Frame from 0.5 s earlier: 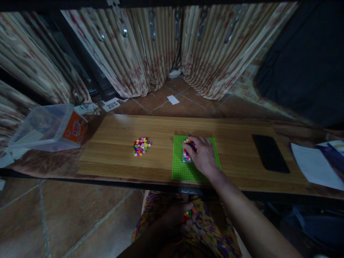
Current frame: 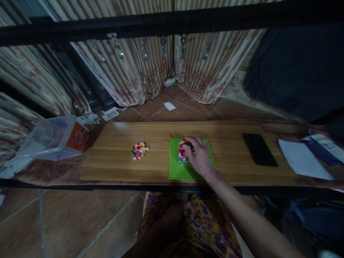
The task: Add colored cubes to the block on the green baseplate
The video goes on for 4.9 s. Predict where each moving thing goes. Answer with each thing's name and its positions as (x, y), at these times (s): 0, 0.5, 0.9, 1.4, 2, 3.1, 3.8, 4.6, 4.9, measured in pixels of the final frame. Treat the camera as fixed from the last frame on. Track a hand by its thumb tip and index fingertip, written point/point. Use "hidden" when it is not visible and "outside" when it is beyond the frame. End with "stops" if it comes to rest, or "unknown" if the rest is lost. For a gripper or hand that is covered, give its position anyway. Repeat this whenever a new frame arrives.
small orange cube: hidden hidden hidden (194, 205) (195, 205) (185, 151) (184, 150) hidden hidden
right hand: (185, 146)/(184, 140) (199, 197)/(193, 194) (197, 205)/(188, 204) (197, 205)/(194, 211) (196, 205)/(194, 209) (187, 152)/(184, 151) (186, 150)/(182, 152) (189, 155)/(183, 152) (189, 155)/(182, 152)

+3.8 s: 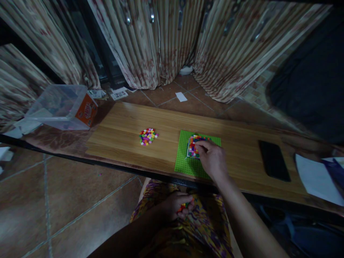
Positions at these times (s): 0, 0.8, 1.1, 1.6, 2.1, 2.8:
right hand: (198, 145)/(193, 146) (200, 150)/(193, 146) (200, 151)/(193, 146) (201, 179)/(196, 174) (196, 198)/(190, 195) (211, 171)/(206, 169)

